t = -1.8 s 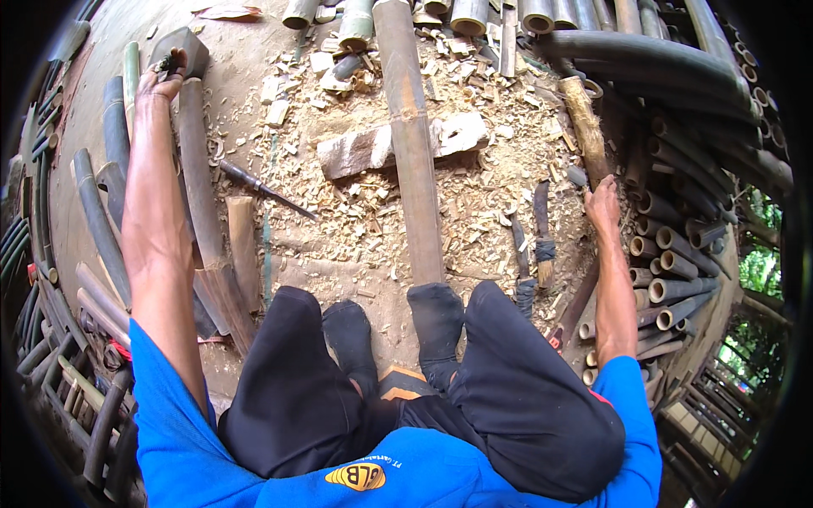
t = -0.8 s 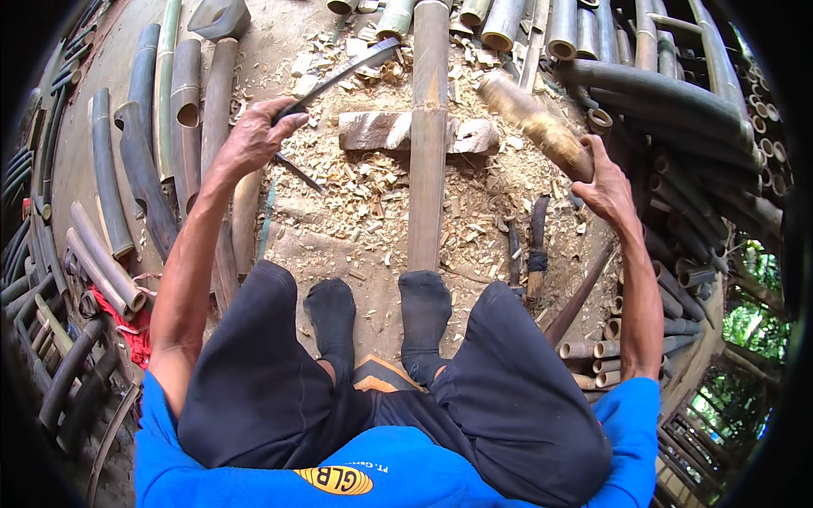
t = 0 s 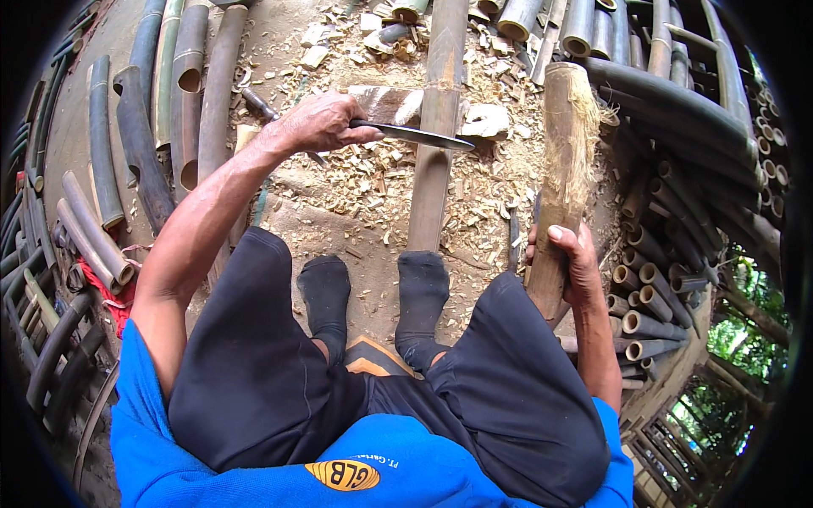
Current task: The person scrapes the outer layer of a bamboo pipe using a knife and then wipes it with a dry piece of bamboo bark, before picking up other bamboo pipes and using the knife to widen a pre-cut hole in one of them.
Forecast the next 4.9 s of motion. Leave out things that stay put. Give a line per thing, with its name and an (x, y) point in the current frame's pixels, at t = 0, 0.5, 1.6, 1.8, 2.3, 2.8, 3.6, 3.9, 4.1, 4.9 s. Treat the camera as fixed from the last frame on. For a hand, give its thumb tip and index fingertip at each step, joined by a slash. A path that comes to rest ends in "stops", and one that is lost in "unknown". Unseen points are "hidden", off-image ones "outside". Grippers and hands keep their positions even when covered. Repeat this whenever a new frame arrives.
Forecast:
long knife with black handle: (400, 132) (400, 133) (411, 134) (392, 135) (393, 134) (406, 137) (413, 162) (387, 193) (389, 191) (384, 187)
frayed wooden club mallet: (563, 184) (555, 174) (700, 106) (512, 39) (540, 43) (534, 73) (601, 177) (571, 167) (566, 169) (428, 306)
left hand: (380, 138)/(353, 136) (374, 138)/(355, 132) (379, 139)/(350, 131) (366, 142)/(335, 136) (362, 145)/(342, 131) (374, 150)/(352, 149) (359, 167)/(355, 151) (351, 205)/(348, 182) (354, 202)/(344, 183) (334, 182)/(332, 180)
right hand: (553, 229)/(547, 213) (540, 248)/(546, 200) (657, 112)/(710, 104) (550, 128)/(555, 72) (573, 116)/(577, 67) (544, 157)/(563, 101) (586, 214)/(579, 203) (550, 217)/(558, 196) (545, 220)/(554, 195) (482, 246)/(482, 233)

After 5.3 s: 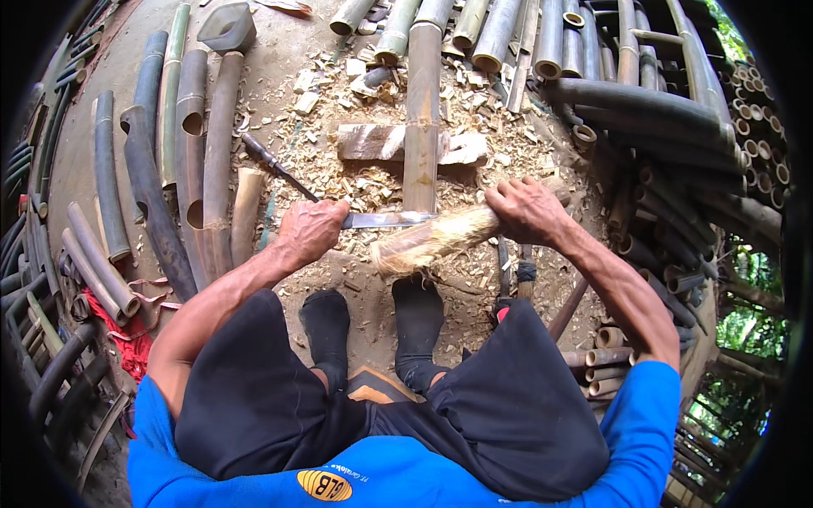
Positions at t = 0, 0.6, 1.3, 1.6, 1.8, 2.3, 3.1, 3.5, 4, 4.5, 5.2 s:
long knife with black handle: (375, 220) (375, 218) (379, 213) (379, 213) (378, 213) (373, 210) (377, 134) (389, 168) (388, 169) (385, 170) (375, 176)
frayed wooden club mallet: (451, 235) (438, 243) (465, 304) (443, 259) (422, 331) (426, 241) (568, 124) (549, 147) (456, 131) (540, 80) (407, 154)
left hand: (334, 222)/(331, 221) (331, 207)/(327, 208) (336, 211)/(331, 212) (333, 212)/(330, 211) (332, 206)/(328, 207) (326, 214)/(324, 214) (355, 159)/(353, 163) (372, 177)/(338, 177) (367, 176)/(339, 173) (366, 180)/(332, 177) (370, 189)/(343, 188)
right hand: (493, 217)/(495, 200) (486, 223)/(482, 213) (485, 232)/(479, 222) (486, 217)/(482, 199) (472, 246)/(470, 236) (477, 221)/(468, 203) (531, 196)/(556, 164) (522, 218)/(538, 178) (497, 198)/(506, 153) (524, 122)/(527, 82) (436, 218)/(457, 182)

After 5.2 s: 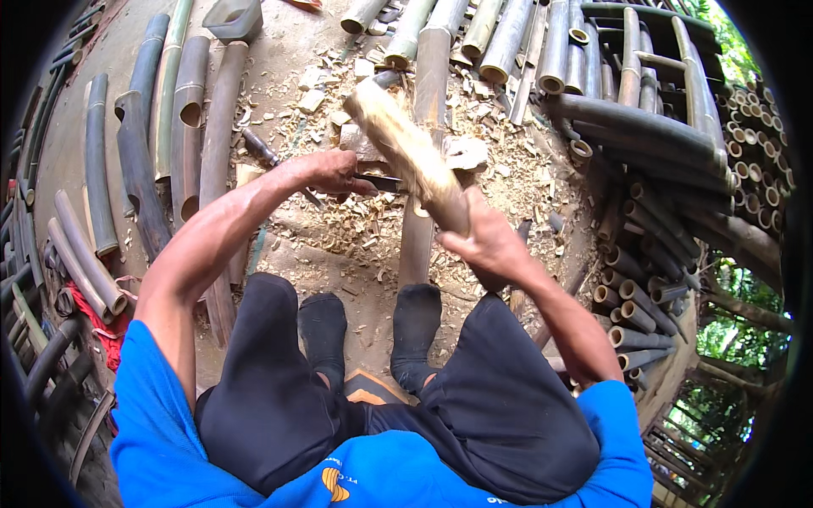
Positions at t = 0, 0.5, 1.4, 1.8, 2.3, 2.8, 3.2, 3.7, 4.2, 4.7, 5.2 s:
long knife with black handle: (379, 182) (392, 185) (394, 217) (389, 213) (399, 210) (392, 206) (405, 185) (403, 182) (401, 182) (398, 190) (359, 215)
frayed wooden club mallet: (417, 163) (530, 154) (426, 284) (450, 229) (450, 286) (422, 315) (518, 105) (529, 186) (565, 191) (485, 233) (528, 233)
left hand: (374, 195)/(345, 191) (355, 197)/(348, 192) (343, 216)/(341, 214) (341, 213)/(340, 211) (342, 208)/(341, 206) (338, 199)/(335, 200) (375, 212)/(362, 208) (383, 188)/(360, 189) (374, 188)/(358, 186) (374, 193)/(345, 191) (363, 216)/(340, 213)
right hand: (443, 228)/(462, 194) (520, 200)/(512, 176) (480, 246)/(475, 226) (489, 225)/(496, 207) (481, 229)/(477, 213) (469, 232)/(457, 221) (520, 183)/(545, 139) (517, 236)/(532, 202) (519, 268)/(548, 230) (494, 301)/(502, 269) (517, 290)/(524, 261)

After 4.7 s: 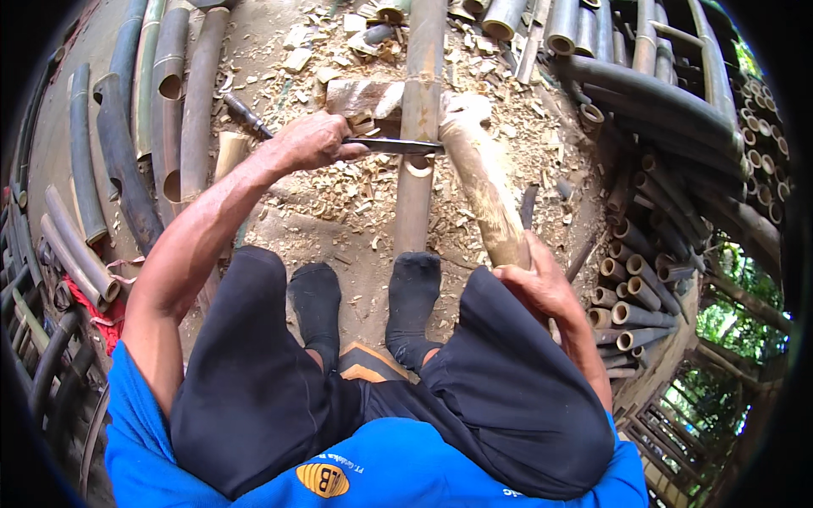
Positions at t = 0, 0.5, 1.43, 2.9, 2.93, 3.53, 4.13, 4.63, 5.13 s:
long knife with black handle: (387, 146) (347, 183) (374, 142) (352, 165) (325, 165) (298, 48) stops
frayed wooden club mallet: (489, 197) (535, 196) (514, 93) (437, 181) (430, 188) (465, 217) (465, 239) (464, 257) (461, 257)
left hand: (367, 153)/(335, 153) (355, 179)/(330, 176) (347, 150)/(309, 148) (314, 167)/(327, 161) (316, 161)/(326, 153) (289, 129)/(287, 107) (317, 89)/(305, 87) (391, 112)/(353, 86) (375, 172)/(371, 159)
right hand: (499, 272)/(508, 236) (524, 261)/(531, 228) (465, 162)/(498, 106) (476, 171)/(470, 149) (473, 183)/(466, 162) (464, 283)/(469, 263) (519, 333)/(525, 325) (496, 343)/(500, 337) (528, 326)/(532, 321)

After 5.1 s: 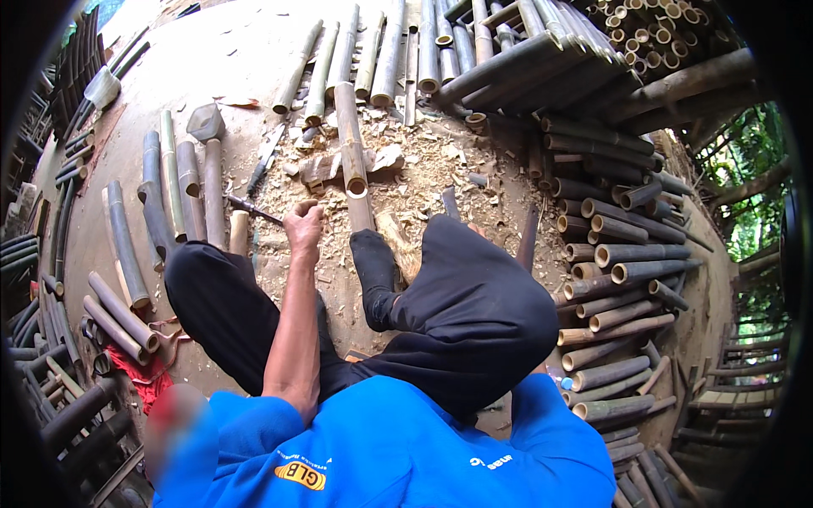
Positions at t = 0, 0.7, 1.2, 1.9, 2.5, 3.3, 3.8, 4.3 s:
carving knife with cloth-wrapped wooden handle: (451, 206) (436, 195) (382, 206) (378, 149) (370, 187) (360, 240) (336, 227) (323, 231)
left hand: (321, 208)/(319, 203) (362, 177)/(360, 165) (415, 239)/(432, 218) (387, 162)/(352, 131) (376, 221)/(381, 175) (345, 268)/(337, 256) (315, 250)/(313, 241) (328, 258)/(318, 260)
right hand: (499, 295)/(504, 293) (437, 193)/(433, 196) (390, 209)/(394, 208) (380, 173)/(378, 166) (361, 231)/(365, 223) (362, 218)/(358, 235) (357, 213)/(344, 224) (338, 208)/(333, 219)

